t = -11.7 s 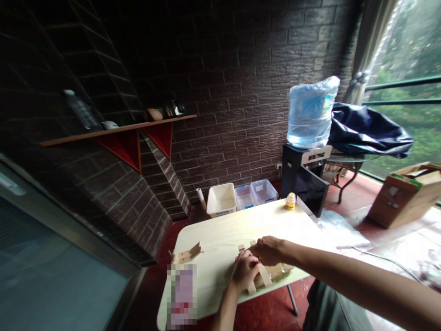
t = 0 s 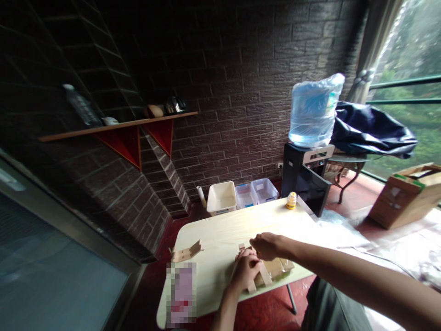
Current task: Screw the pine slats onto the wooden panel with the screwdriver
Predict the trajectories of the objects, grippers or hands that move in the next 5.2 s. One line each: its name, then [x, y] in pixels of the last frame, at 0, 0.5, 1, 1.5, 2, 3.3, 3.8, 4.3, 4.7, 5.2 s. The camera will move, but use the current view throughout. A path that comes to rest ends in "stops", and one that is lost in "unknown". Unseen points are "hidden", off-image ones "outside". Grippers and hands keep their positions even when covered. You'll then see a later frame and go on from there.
small screwdriver: [251, 246] [251, 247] [251, 247] [251, 248] hidden [258, 252] [256, 252] stops

